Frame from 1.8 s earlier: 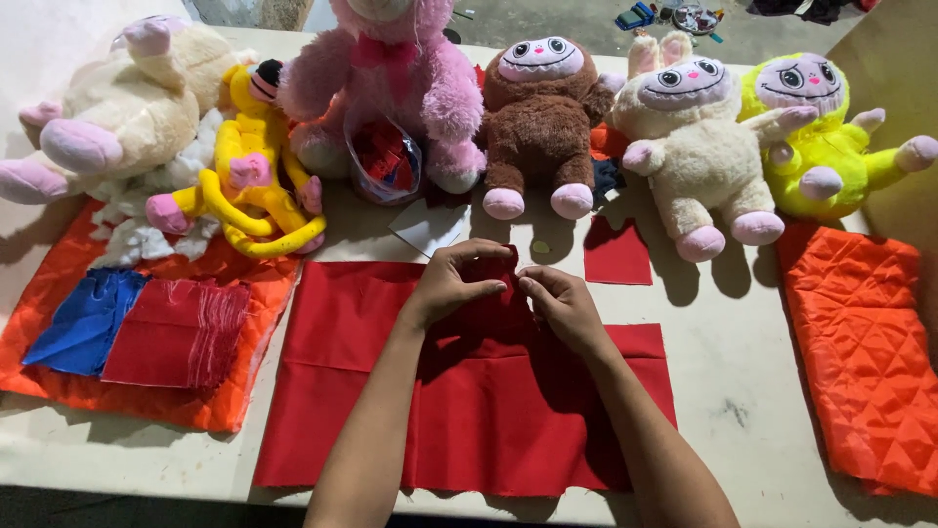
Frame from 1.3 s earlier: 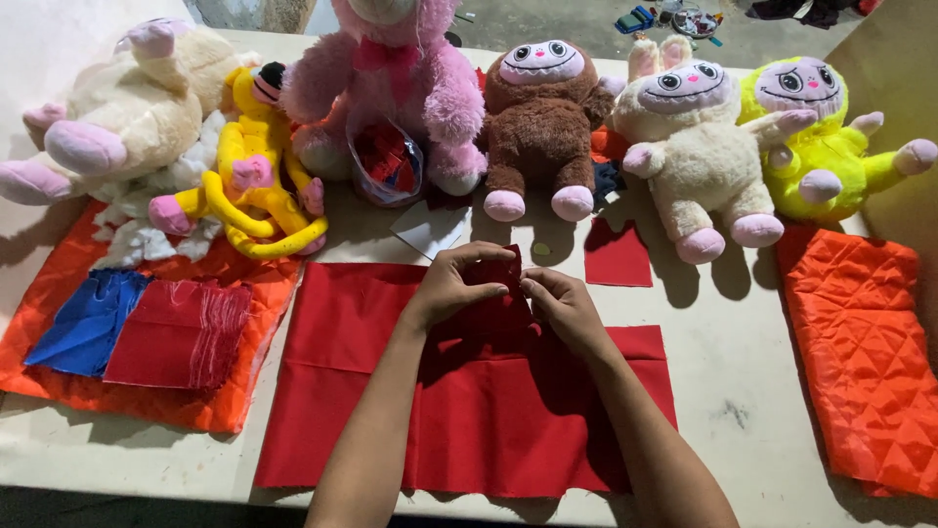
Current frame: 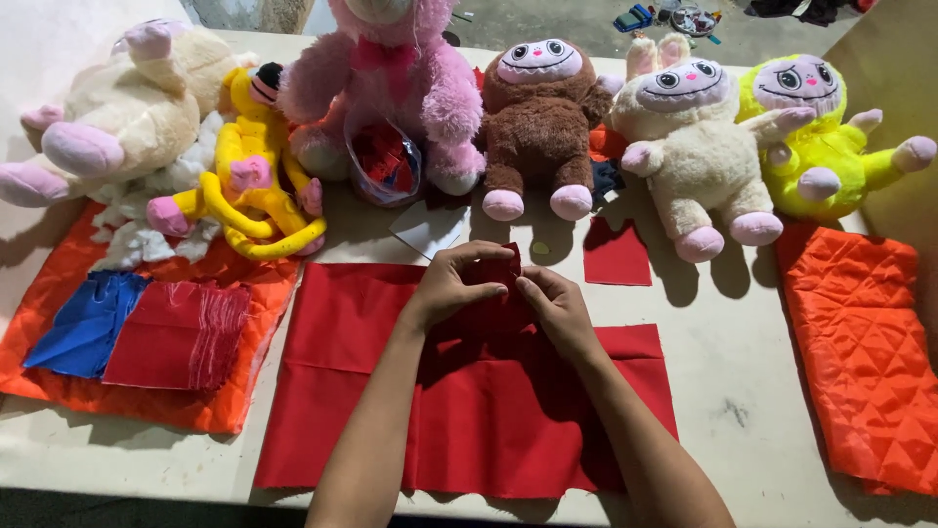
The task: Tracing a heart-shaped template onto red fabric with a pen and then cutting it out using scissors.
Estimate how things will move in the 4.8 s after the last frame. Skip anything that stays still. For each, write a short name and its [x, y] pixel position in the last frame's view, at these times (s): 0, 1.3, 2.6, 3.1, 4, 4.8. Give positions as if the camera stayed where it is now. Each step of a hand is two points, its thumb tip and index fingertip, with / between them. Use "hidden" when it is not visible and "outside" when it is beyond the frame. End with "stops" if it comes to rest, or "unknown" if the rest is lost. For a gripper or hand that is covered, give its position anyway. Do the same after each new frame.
left hand: [509, 291]/[511, 251] [512, 297]/[515, 254] [508, 278]/[505, 229] [505, 279]/[504, 228] [501, 275]/[510, 233] [504, 282]/[509, 233]

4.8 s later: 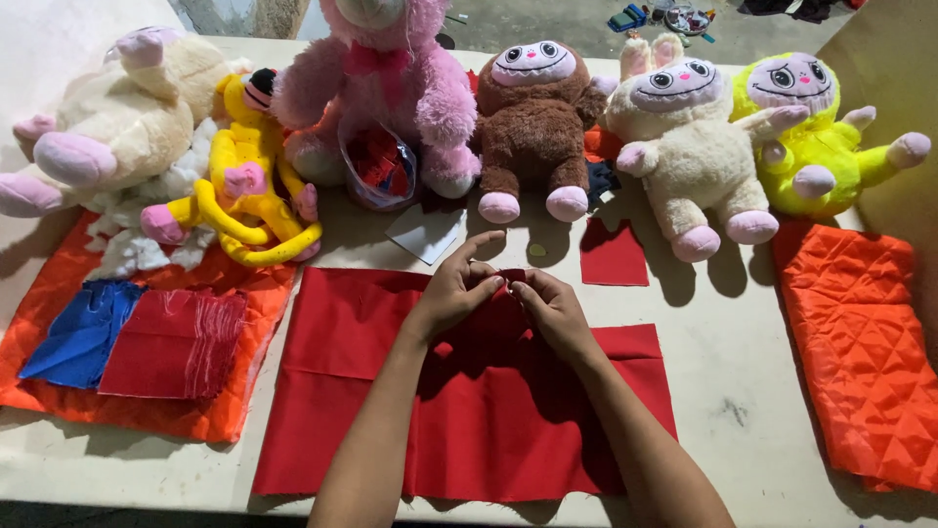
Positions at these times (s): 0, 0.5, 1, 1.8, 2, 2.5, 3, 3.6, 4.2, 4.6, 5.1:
small black thread snips: [513, 290] [513, 290] [513, 291] [530, 299] [532, 298] [517, 304] [521, 297] [556, 289] [540, 289] stops
small red fabric scrap: hidden hidden hidden [533, 266] [535, 265] [503, 270] hidden hidden hidden hidden hidden
left hand: [501, 286]/[505, 237] [503, 288]/[507, 236] [502, 286]/[505, 234] [500, 286]/[506, 235] [493, 262]/[495, 231] [498, 266]/[497, 264] [407, 191]/[400, 191] [502, 287]/[491, 276] [496, 277]/[494, 261] [495, 266]/[491, 251] [499, 264]/[493, 250]
right hand: [515, 285]/[505, 286] [516, 284]/[506, 288] [516, 285]/[505, 289] [533, 277]/[521, 278] [534, 278]/[525, 283] [509, 309]/[510, 292] [512, 306]/[511, 292] [537, 285]/[545, 272] [523, 297]/[524, 274] [534, 309]/[520, 277] [532, 311]/[518, 280]

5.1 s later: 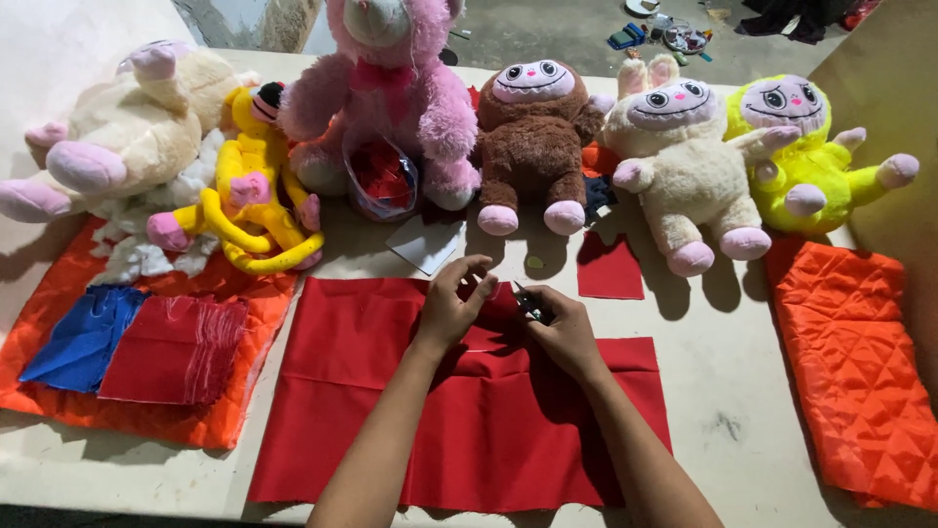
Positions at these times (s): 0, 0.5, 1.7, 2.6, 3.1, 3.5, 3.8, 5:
small black thread snips: [531, 304] [528, 305] [536, 295] [513, 298] stops
left hand: [497, 275]/[491, 261] [502, 284]/[500, 285] [493, 301]/[497, 262] [494, 313]/[495, 255] stops
right hand: [528, 321]/[515, 291] [525, 321]/[514, 293] [530, 302]/[515, 294] [525, 295]/[523, 302] [515, 297]/[513, 307] stops

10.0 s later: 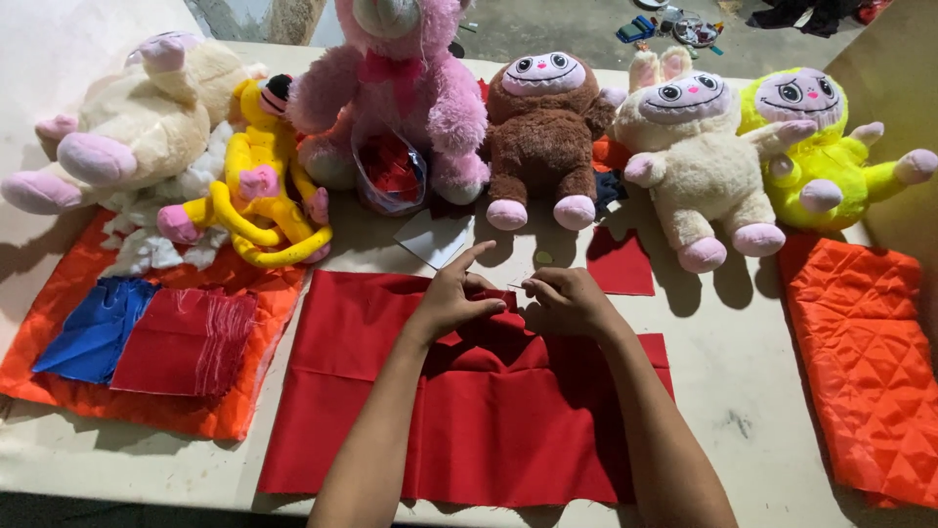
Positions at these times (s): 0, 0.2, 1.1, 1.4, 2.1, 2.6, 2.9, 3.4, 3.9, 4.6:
small black thread snips: [522, 287] [519, 288] [525, 280] [533, 265] [548, 257] [557, 287] [571, 296] [571, 300] [571, 313] [576, 310]
left hand: [499, 308]/[496, 241] [499, 309]/[496, 240] [499, 307]/[494, 240] [486, 315]/[490, 261] [473, 341]/[481, 323] [513, 261]/[517, 235] [510, 264]/[508, 235] [542, 356]/[528, 287] [541, 355]/[529, 287] [497, 296]/[487, 266]
right hand: [529, 286]/[526, 297] [524, 286]/[524, 297] [530, 278]/[531, 292] [539, 264]/[527, 267] [517, 264]/[504, 253] [534, 307]/[531, 303] [551, 336]/[548, 326] [555, 327]/[546, 325] [559, 343]/[559, 345] [566, 337]/[561, 341]

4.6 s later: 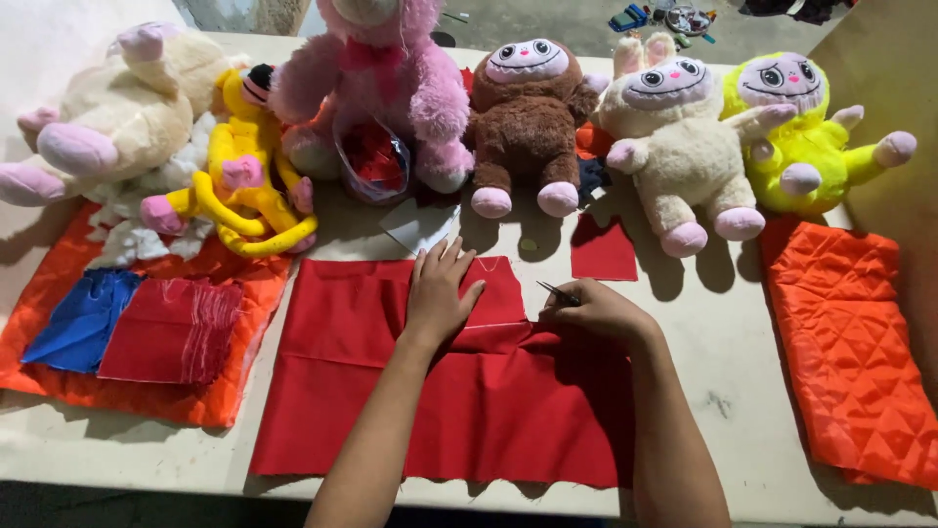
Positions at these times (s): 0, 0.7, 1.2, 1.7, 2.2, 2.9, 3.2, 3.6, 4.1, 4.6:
small black thread snips: [560, 295] [556, 290] [541, 292] [556, 285] [543, 284] [543, 312] stops
left hand: [484, 283]/[474, 254] [481, 280]/[479, 253] [532, 347]/[526, 284] [509, 287]/[497, 254] [502, 275]/[502, 262] [493, 262]/[487, 238] [495, 260]/[491, 235] [496, 260]/[493, 232] [496, 261]/[493, 232] [524, 306]/[522, 269]
right hand: [550, 321]/[546, 325] [541, 315]/[536, 317] [538, 314]/[532, 313] [558, 306]/[553, 294] [556, 281]/[550, 301] [547, 304]/[544, 313] [538, 309]/[536, 312] [537, 309]/[537, 312] [531, 306]/[534, 315] [546, 301]/[549, 307]

